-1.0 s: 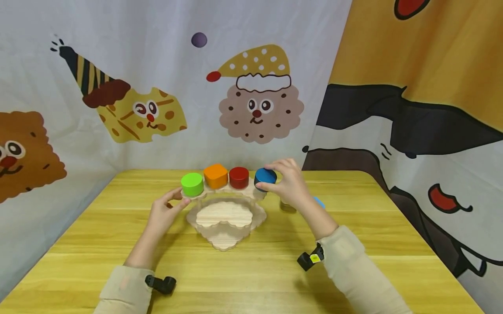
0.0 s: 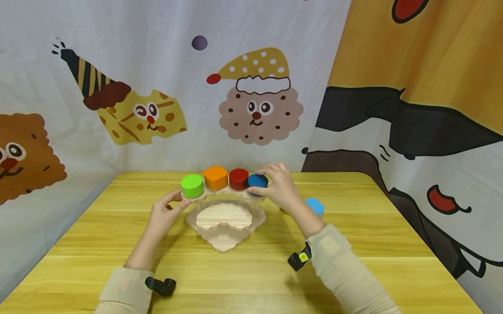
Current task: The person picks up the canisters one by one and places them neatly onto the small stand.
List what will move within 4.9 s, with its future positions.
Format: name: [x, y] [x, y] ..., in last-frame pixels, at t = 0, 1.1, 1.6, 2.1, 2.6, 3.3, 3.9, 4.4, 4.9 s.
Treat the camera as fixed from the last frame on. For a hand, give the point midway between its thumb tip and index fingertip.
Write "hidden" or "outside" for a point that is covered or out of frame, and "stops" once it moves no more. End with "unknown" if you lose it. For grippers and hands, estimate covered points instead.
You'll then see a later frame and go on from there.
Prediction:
light blue square canister: [315, 207] [315, 207] [315, 207] [315, 207] [312, 208] [312, 208] [312, 209] [309, 206] [305, 203]
right hand: [253, 182] [266, 186] [289, 197] [304, 202] [312, 204] [314, 206] [314, 207] [312, 204] [307, 201]

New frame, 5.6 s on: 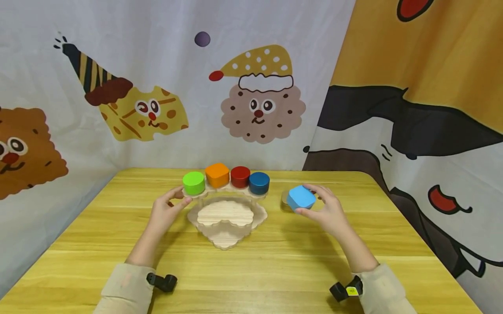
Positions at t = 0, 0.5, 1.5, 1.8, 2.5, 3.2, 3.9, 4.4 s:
light blue square canister: [301, 199] [286, 202] [238, 205] [230, 205] [215, 206] [210, 209] stops
right hand: [301, 198] [286, 201] [237, 204] [228, 203] [214, 205] [208, 207] stops

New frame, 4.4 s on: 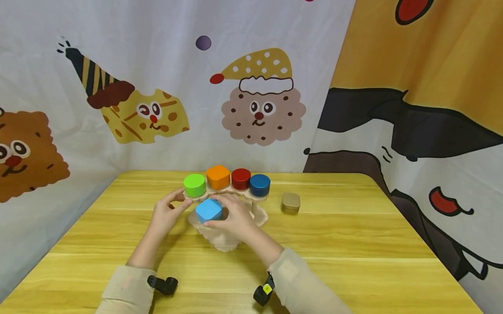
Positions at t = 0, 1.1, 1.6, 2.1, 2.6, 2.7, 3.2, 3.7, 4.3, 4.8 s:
right hand: [207, 210] [244, 218] [267, 217] [287, 206] [295, 201] [296, 200] [294, 200] [293, 200] [296, 199] [298, 196]

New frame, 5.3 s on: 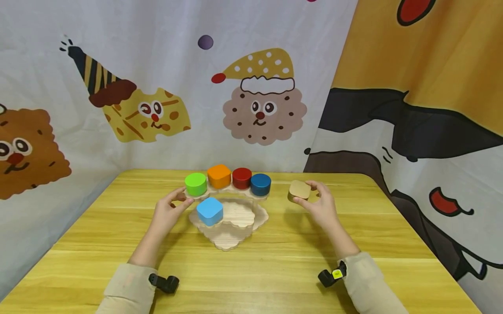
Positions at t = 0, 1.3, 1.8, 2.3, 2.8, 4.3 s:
gold square canister: [299, 192] [279, 193] [255, 201] [245, 206] [243, 210] [242, 212]
right hand: [301, 191] [279, 194] [256, 201] [246, 206] [243, 210] [243, 211]

